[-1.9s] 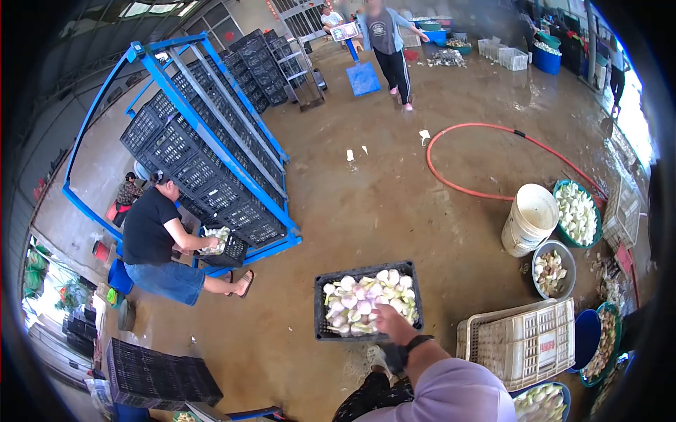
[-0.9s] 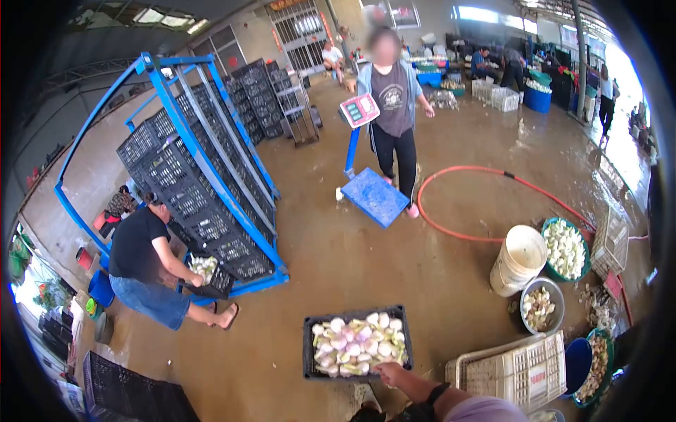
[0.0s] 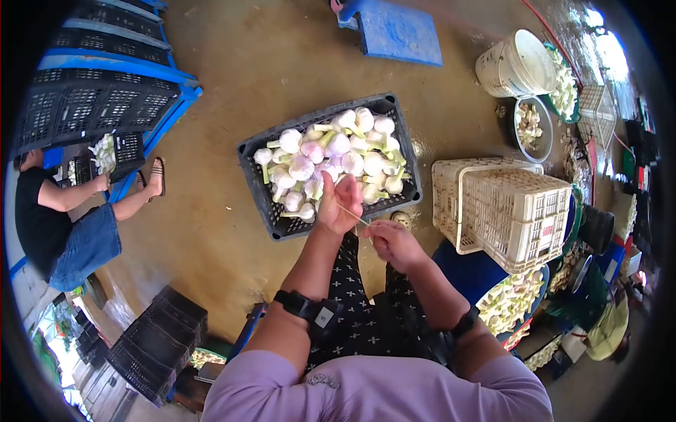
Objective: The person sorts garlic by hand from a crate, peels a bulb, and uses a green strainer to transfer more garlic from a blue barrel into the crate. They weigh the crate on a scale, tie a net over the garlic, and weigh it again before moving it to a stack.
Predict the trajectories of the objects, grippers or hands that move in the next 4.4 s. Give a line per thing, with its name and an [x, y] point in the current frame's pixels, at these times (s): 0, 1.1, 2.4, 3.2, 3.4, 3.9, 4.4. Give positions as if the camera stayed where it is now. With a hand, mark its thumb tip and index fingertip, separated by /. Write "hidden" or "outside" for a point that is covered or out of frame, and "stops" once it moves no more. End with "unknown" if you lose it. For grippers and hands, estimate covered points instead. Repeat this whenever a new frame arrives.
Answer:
thin pale string: [354, 215] [325, 158] hidden [370, 208] [371, 213] [396, 202] [409, 194]
left hand: [324, 173]/[351, 183] [311, 165]/[315, 159] [311, 152]/[311, 147] [317, 154]/[316, 151] [313, 154]/[312, 150] [311, 155]/[312, 154] [308, 159]/[307, 154]
right hand: [371, 227]/[366, 236] [336, 155]/[333, 158] [361, 193]/[358, 201] [403, 207]/[400, 220] [411, 222]/[410, 233] [440, 202]/[438, 208] [449, 181]/[453, 190]

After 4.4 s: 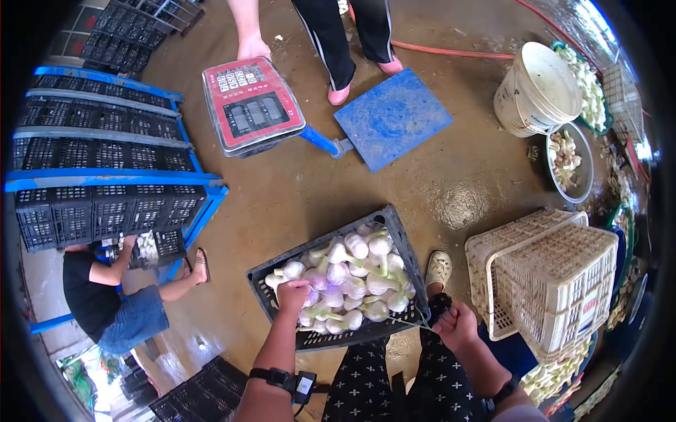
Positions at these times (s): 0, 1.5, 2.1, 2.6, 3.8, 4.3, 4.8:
thin pale string: [407, 323] [396, 315] [335, 307] [323, 295] [335, 288] [352, 282] [405, 294]
left hand: [308, 288]/[308, 282] [326, 299]/[343, 304] [314, 303]/[314, 321] [308, 296]/[288, 280] [313, 286]/[310, 281] [310, 290]/[307, 286] [304, 291]/[301, 287]
right hand: [454, 303]/[456, 315] [438, 280]/[440, 290] [359, 280]/[345, 287] [329, 277]/[318, 282] [337, 270]/[330, 273] [414, 258]/[414, 265] [448, 268]/[453, 275]

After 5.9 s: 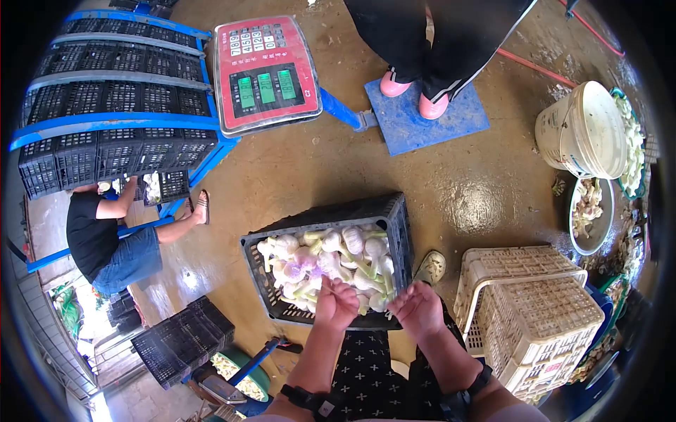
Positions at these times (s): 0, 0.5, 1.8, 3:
thin pale string: [375, 304] [355, 299] [408, 287] hidden
left hand: [327, 276]/[335, 285] [304, 280]/[297, 293] [299, 266]/[297, 261] [277, 347]/[271, 338]
right hand: [417, 283]/[413, 295] [359, 284]/[346, 286] [476, 280]/[473, 286] [193, 385]/[186, 371]

